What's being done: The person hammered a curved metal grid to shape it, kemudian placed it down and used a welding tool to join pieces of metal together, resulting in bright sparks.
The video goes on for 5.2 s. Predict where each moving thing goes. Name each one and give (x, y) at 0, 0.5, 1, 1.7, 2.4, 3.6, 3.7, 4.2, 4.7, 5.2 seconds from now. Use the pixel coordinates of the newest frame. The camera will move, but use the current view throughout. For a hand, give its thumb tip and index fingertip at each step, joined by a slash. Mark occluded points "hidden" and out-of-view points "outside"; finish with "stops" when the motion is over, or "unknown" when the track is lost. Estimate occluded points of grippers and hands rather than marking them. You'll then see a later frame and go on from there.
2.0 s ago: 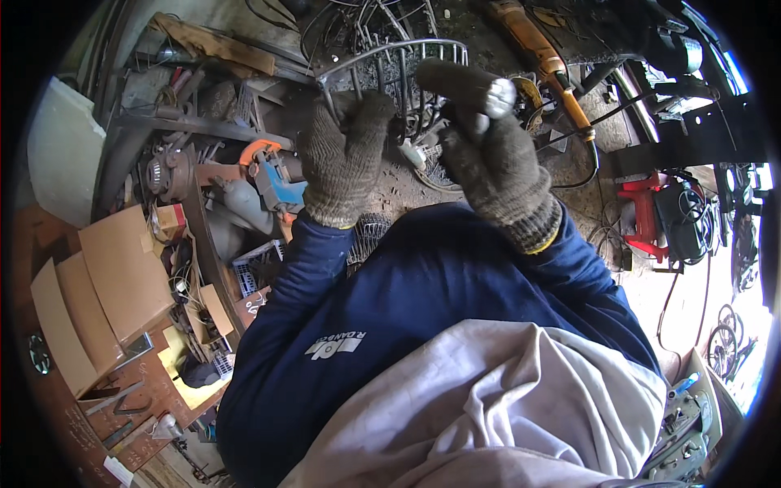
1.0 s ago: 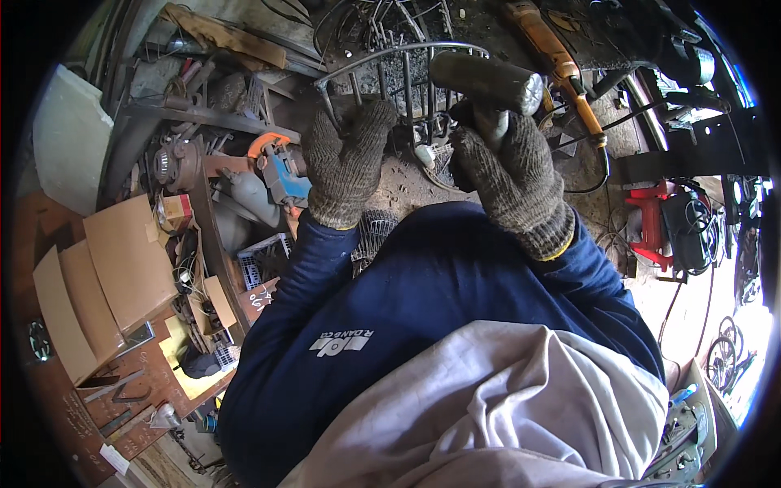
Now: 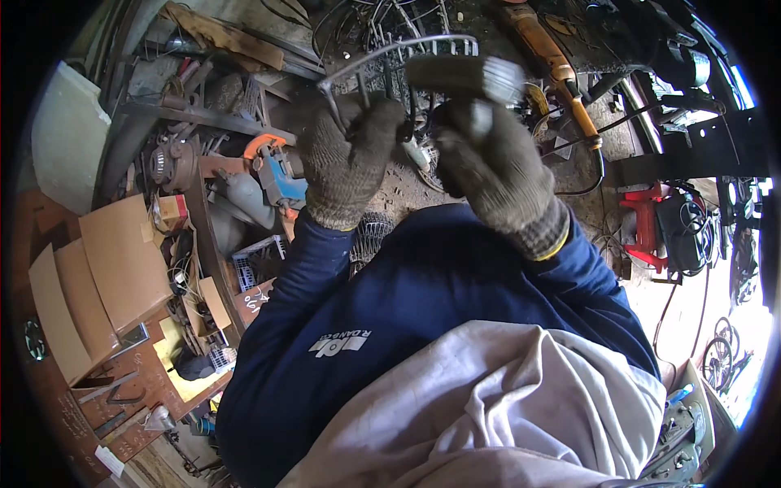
curved metal wire grid: (394, 81) (379, 79) (395, 90) (407, 99) (425, 139) (454, 171) (458, 161) (459, 148) (461, 156) (456, 158)
metal-handled hammer: (471, 98) (490, 111) (514, 98) (524, 100) (545, 99) (573, 129) (575, 125) (570, 119) (567, 120) (562, 118)
left hand: (392, 110)/(367, 103) (368, 96)/(354, 95) (373, 117)/(360, 110) (388, 126)/(373, 123) (361, 124)/(358, 117) (380, 114)/(408, 113) (394, 124)/(418, 107) (424, 162)/(420, 139) (436, 179)/(443, 144) (354, 147)/(397, 141)
right hand: (463, 132)/(458, 99) (462, 148)/(465, 107) (485, 136)/(486, 102) (460, 140)/(471, 100) (532, 105)/(532, 82) (551, 123)/(544, 110) (555, 119)/(546, 108) (548, 114)/(540, 109) (543, 114)/(538, 105) (541, 113)/(534, 105)

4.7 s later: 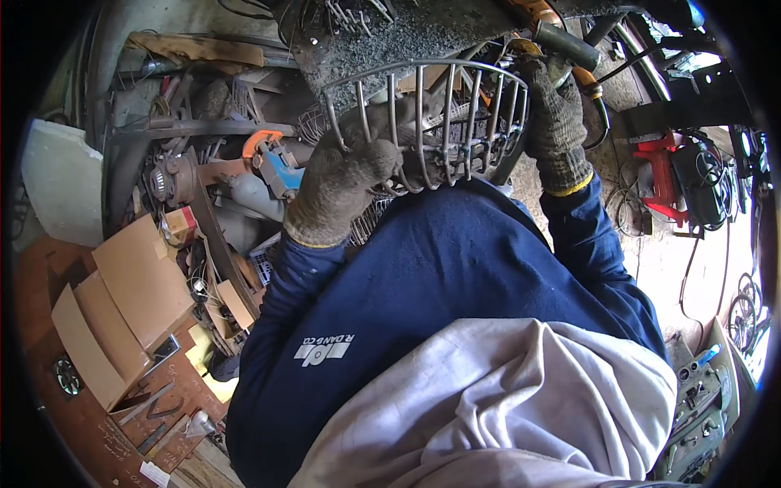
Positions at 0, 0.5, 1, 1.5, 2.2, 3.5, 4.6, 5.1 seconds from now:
curved metal wire grid: (437, 124) (433, 127) (437, 117) (447, 122) (459, 128) (438, 141) (407, 95) (405, 105)
metal-handled hammer: (556, 68) (551, 67) (555, 67) (554, 69) (556, 72) (547, 63) (525, 79) (516, 96)
left hand: (404, 157)/(410, 115) (317, 137)/(359, 121) (392, 134)/(395, 114) (403, 164)/(406, 136) (424, 171)/(435, 140) (408, 175)/(421, 138) (347, 96)/(358, 94) (309, 62)/(329, 52)
right hand: (528, 65)/(522, 56) (526, 64)/(517, 56) (525, 63)/(519, 57) (525, 63)/(519, 61) (532, 70)/(522, 62) (518, 62)/(513, 51) (519, 67)/(510, 63) (506, 66)/(498, 70)

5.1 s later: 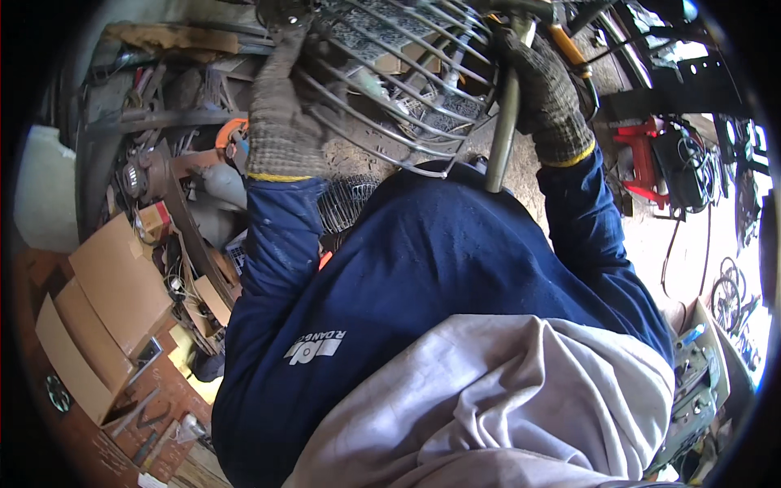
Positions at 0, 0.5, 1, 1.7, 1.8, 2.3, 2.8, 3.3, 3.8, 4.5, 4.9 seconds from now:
curved metal wire grid: (397, 79) (397, 75) (416, 72) (502, 74) (515, 77) (511, 87) (414, 100) (435, 117) (487, 140) (496, 147) (484, 138)
metal-handled hammer: (512, 73) (517, 79) (516, 82) (541, 244) (541, 237) (542, 196) (549, 157) (555, 135) (592, 135) (589, 157) (582, 135)
left hand: (296, 34)/(317, 25) (279, 60)/(294, 48) (284, 52)/(314, 37) (464, 83)/(461, 47) (481, 87)/(481, 60) (491, 94)/(498, 88) (373, 129)/(382, 109) (388, 144)/(397, 122) (469, 167)/(480, 142) (471, 195)/(487, 156) (448, 181)/(470, 151)
right hand: (504, 44)/(494, 48) (517, 17)/(494, 7) (508, 35)/(480, 35) (533, 238)/(533, 237) (534, 260)/(533, 261) (530, 201)/(528, 206) (525, 159)/(540, 132) (534, 121)/(546, 79) (570, 127)/(586, 89) (573, 136)/(582, 102) (575, 125)/(572, 89)

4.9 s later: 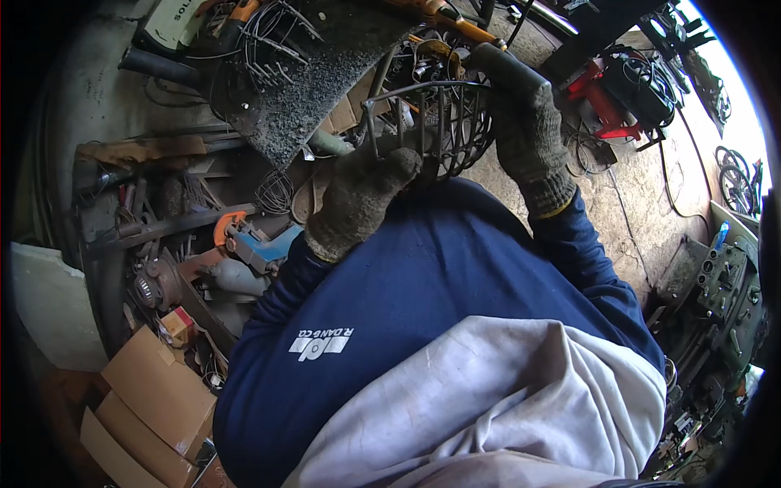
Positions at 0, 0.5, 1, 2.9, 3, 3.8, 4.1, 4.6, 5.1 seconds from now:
curved metal wire grid: (432, 127) (415, 119) (395, 59) (366, 44) (365, 46) (367, 49) (384, 50) (403, 73) (423, 99)
metal-handled hammer: (509, 85) (485, 84) (479, 87) (491, 68) (485, 69) (459, 72) (548, 73) (529, 18) (523, 47)
left hand: (418, 175)/(427, 145) (427, 165)/(423, 135) (417, 112)/(407, 95) (392, 92)/(376, 77) (395, 94)/(380, 79) (400, 111)/(394, 94) (403, 95)/(396, 83) (404, 119)/(393, 89) (397, 122)/(387, 69)
right hand: (498, 80)/(483, 53) (477, 99)/(472, 65) (457, 114)/(443, 73) (462, 105)/(456, 61) (459, 106)/(454, 61) (439, 107)/(435, 58) (482, 105)/(470, 56) (515, 36)/(501, 14) (508, 55)/(499, 39)

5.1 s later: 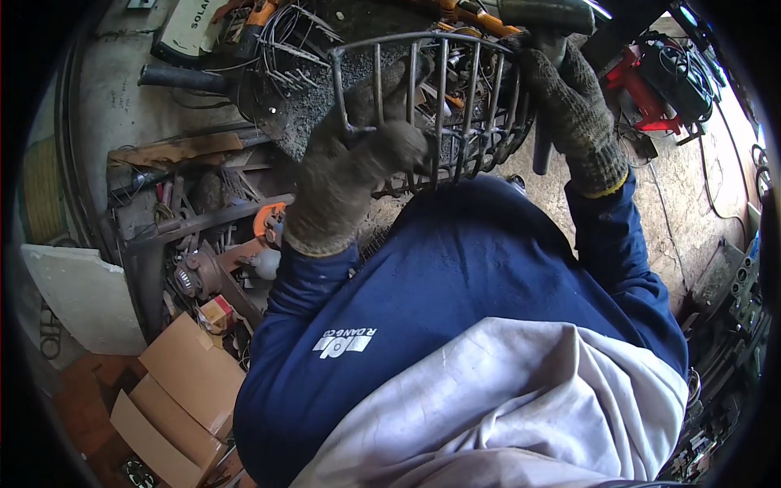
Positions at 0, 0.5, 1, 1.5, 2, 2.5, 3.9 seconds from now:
curved metal wire grid: (439, 112) (439, 117) (449, 109) (388, 90) (387, 81) (364, 76) (439, 98)
metal-handled hammer: (548, 46) (550, 55) (534, 140) (520, 135) (470, 123) (454, 118) (555, 42)
left hand: (406, 146)/(397, 83) (383, 86)/(389, 74) (369, 107)/(406, 113) (352, 96)/(362, 90) (307, 89)/(310, 73) (310, 67)/(278, 47) (393, 134)/(379, 92)
right hand: (531, 57)/(521, 37) (520, 71)/(512, 50) (510, 126)/(495, 93) (499, 111)/(485, 81) (449, 150)/(436, 111) (448, 134)/(425, 106) (512, 43)/(512, 13)

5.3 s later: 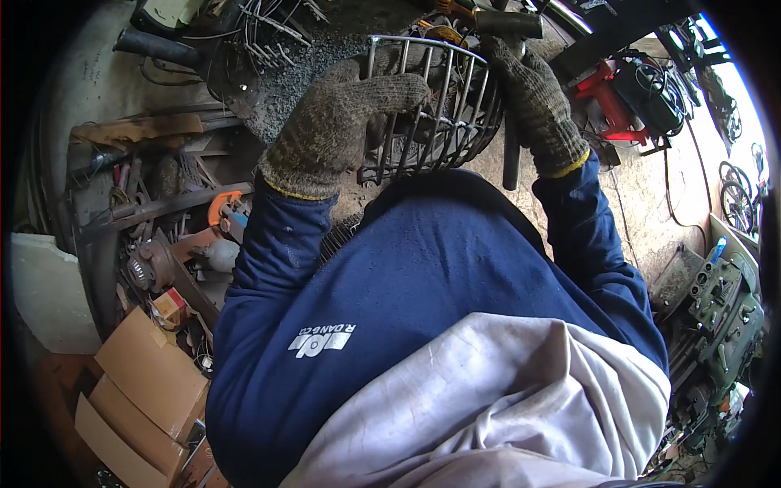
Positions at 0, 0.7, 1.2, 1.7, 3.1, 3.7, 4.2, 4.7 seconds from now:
curved metal wire grid: (434, 107) (430, 110) (439, 117) (448, 122) (448, 110) (451, 102) (432, 83) (420, 73)
metal-handled hammer: (511, 54) (527, 65) (539, 78) (543, 78) (531, 84) (542, 58) (526, 76) (581, 86)
left hand: (405, 99)/(425, 75) (408, 81)/(382, 34) (378, 55)/(380, 19) (406, 121)/(408, 100) (443, 83)/(437, 71) (434, 140)/(429, 122) (425, 122)/(418, 105) (430, 115)/(417, 99)
right hand: (489, 45)/(479, 48) (488, 71)/(495, 45) (508, 75)/(507, 62) (515, 76)/(507, 69) (518, 70)/(509, 62) (516, 55)/(511, 44) (503, 76)/(495, 42) (517, 111)/(503, 55)

